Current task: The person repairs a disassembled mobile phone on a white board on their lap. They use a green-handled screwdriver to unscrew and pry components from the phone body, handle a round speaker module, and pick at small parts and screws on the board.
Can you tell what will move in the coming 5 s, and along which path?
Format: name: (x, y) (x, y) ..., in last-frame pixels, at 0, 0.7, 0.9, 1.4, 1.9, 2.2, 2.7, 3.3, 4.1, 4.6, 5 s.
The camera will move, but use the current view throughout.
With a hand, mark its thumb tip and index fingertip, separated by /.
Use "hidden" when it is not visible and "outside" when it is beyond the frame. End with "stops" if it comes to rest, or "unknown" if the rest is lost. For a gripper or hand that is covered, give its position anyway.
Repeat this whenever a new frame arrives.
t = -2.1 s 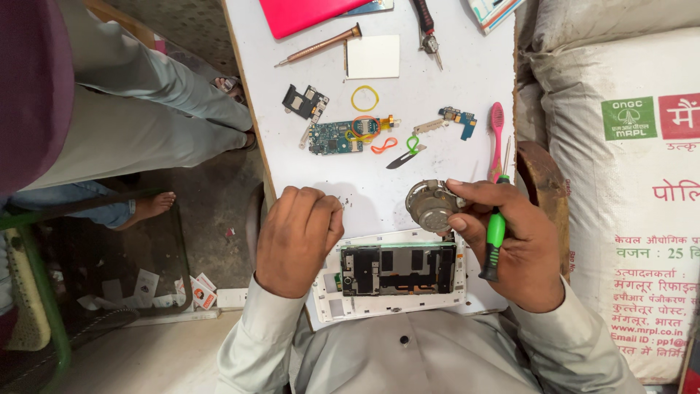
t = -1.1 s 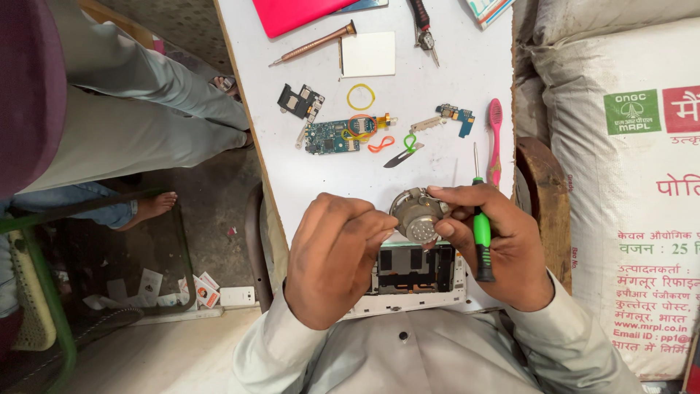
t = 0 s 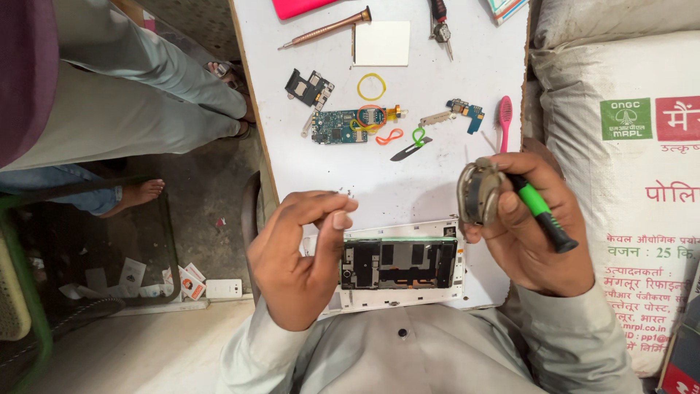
green-handled screwdriver: (527, 195) (500, 281) (501, 290) (503, 282) (507, 270) (483, 265) (476, 260) (421, 202) (477, 223) (476, 234) (547, 151)
round metal speaker: (479, 194) (417, 261) (421, 263) (424, 266) (422, 256) (426, 257) (429, 255) (317, 218) (351, 219) (408, 228) (475, 129)
left hand: (338, 209)/(340, 199) (411, 299)/(409, 233) (423, 296)/(416, 231) (414, 300)/(416, 229) (416, 286)/(407, 219) (419, 285)/(414, 218) (424, 279)/(419, 221) (335, 246)/(292, 197) (360, 249)/(327, 195) (405, 261)/(395, 198) (388, 227)/(365, 165)
right hand: (510, 199)/(493, 171) (437, 283)/(447, 270) (436, 286)/(443, 272) (451, 280)/(459, 259) (451, 269)/(459, 245) (437, 257)/(439, 237) (443, 257)/(443, 240) (403, 207)/(403, 200) (430, 227)/(429, 203) (425, 259)/(430, 228) (482, 158)/(496, 142)

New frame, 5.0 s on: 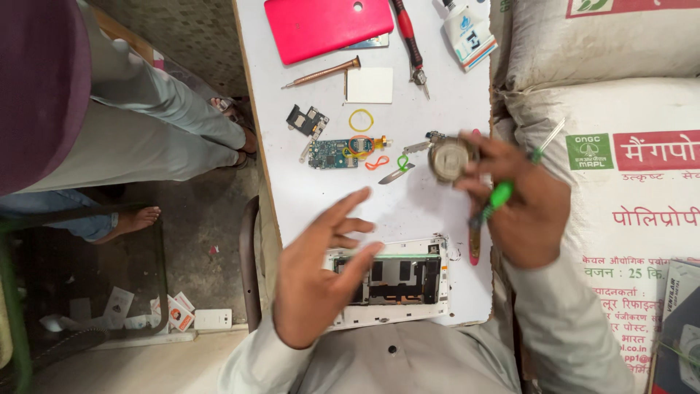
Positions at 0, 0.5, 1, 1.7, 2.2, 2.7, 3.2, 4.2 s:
green-handled screwdriver: (514, 178) (497, 114) (550, 255) (446, 290) (487, 283) (564, 261) (579, 284) (537, 282)
round metal speaker: (452, 160) (448, 98) (443, 106) stops
black phone body with green edge: (388, 280) (388, 280) (377, 282) (386, 282) (419, 271) (485, 231) (499, 252) (460, 258)
white tablet housing: (377, 285) (377, 285) (377, 285) (377, 285) (372, 288) (372, 288) (365, 198) hidden
left hand: (376, 246)/(356, 189) (292, 234)/(278, 212) (341, 298)/(320, 259) (355, 311)/(346, 265) (360, 343)/(340, 261) (333, 328)/(346, 259) (310, 269)/(301, 164) unknown
right hand: (460, 185)/(471, 171) (452, 118)/(466, 107) (532, 256)/(507, 217) (417, 310)/(419, 283) (449, 302)/(456, 271) (495, 272)/(534, 244) (509, 300)/(545, 269) (484, 300)/(506, 270)

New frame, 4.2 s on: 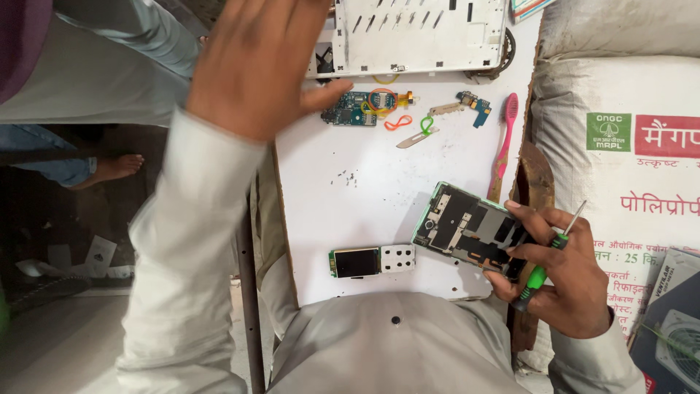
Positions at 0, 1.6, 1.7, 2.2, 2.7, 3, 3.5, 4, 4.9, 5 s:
green-handled screwdriver: (548, 260) (456, 278) (460, 277) (456, 258) (650, 267) (545, 271) (482, 228) (432, 178) (457, 171) (466, 175)
black phone body with green edge: (472, 231) (397, 258) (397, 255) (398, 237) (400, 240) (407, 237) stops
right hand: (488, 274)/(518, 246) (423, 291)/(438, 269) (425, 286)/(438, 266) (419, 271)/(430, 245) (665, 287)/(624, 234) (570, 276)/(522, 229) (452, 222)/(460, 211) (418, 183)/(468, 142) (447, 173)/(497, 127) (455, 176)/(505, 131)

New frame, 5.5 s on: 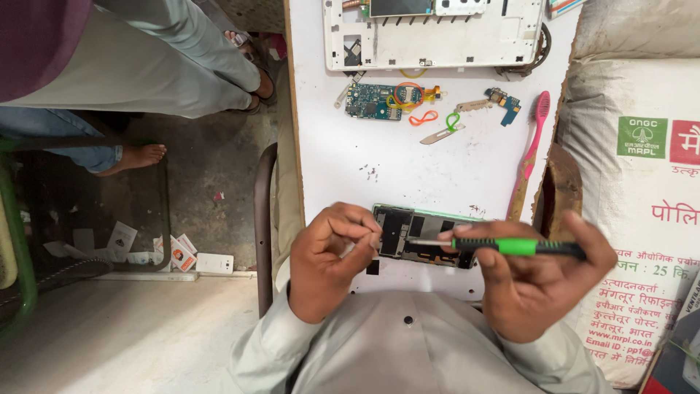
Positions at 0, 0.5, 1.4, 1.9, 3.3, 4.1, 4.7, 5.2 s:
green-handled screwdriver: (503, 245) (509, 280) (507, 276) (505, 278) (439, 244) (419, 225) hidden hidden
black phone body with green edge: (424, 236) (424, 236) (424, 236) (424, 236) (427, 236) (421, 234) (416, 232) (409, 235)
left hand: (376, 238)/(363, 235) (394, 250)/(381, 230) (395, 247)/(374, 235) (394, 251)/(371, 241) (396, 251)/(391, 219) (392, 239)/(387, 207) (381, 228)/(379, 201) (381, 226)/(377, 200)
right hand: (487, 250)/(560, 221) (486, 280)/(566, 264) (483, 272)/(562, 262) (482, 276)/(549, 267) (428, 244)/(458, 227) (409, 225)/(427, 209) (405, 226)/(415, 211) (422, 233)/(401, 220)

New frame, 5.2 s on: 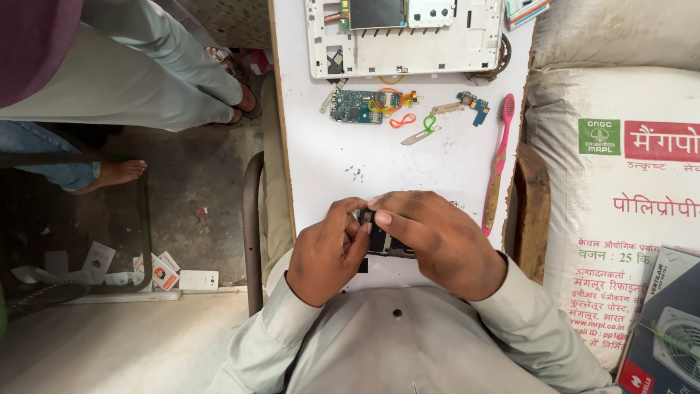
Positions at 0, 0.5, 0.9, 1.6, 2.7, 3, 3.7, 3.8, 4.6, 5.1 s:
green-handled screwdriver: hidden hidden hidden (386, 220) (386, 222) (394, 219) (389, 218) (383, 221) (441, 222) (472, 223)
black phone body with green edge: (394, 235) (397, 233) (395, 236) (393, 234) (418, 220) (417, 219) (420, 214) (422, 211) (417, 217) (420, 209)
left hand: (367, 227)/(361, 202) (367, 226)/(359, 197) (366, 228)/(356, 197) (366, 226)/(359, 196) (371, 255)/(344, 191) (384, 251)/(348, 190) (383, 249)/(349, 186) (380, 244)/(348, 185) (386, 251)/(353, 183) (354, 196)/(348, 183)
right hand: (405, 230)/(385, 213) (384, 223)/(382, 205) (394, 232)/(367, 220) (392, 235)/(366, 226) (384, 243)/(365, 230) (389, 232)/(373, 219) (385, 234)/(369, 222) (379, 242)/(361, 229) (407, 222)/(395, 201) (464, 228)/(515, 200)

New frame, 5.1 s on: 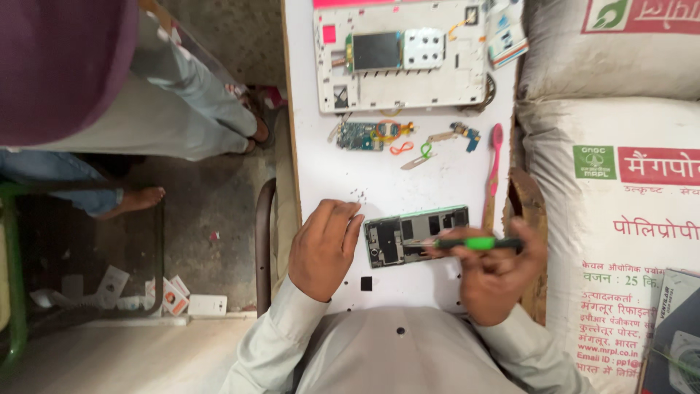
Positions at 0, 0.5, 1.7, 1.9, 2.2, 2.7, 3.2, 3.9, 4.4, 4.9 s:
green-handled screwdriver: (470, 243) (434, 224) (443, 216) (450, 221) (449, 224) stops
left hand: (359, 218)/(354, 206) (350, 193)/(345, 190) (352, 197)/(345, 193) (350, 197)/(345, 192) (353, 201)/(351, 193) (355, 203)/(353, 196) (355, 207)/(350, 200) (353, 205)/(349, 201) (350, 199)/(346, 191) (354, 204)/(351, 196)
right hand: (463, 249)/(510, 221) (426, 233)/(454, 199) (435, 223)/(475, 197) (440, 227)/(483, 206) (440, 229)/(482, 210) (441, 230)/(484, 211) stops

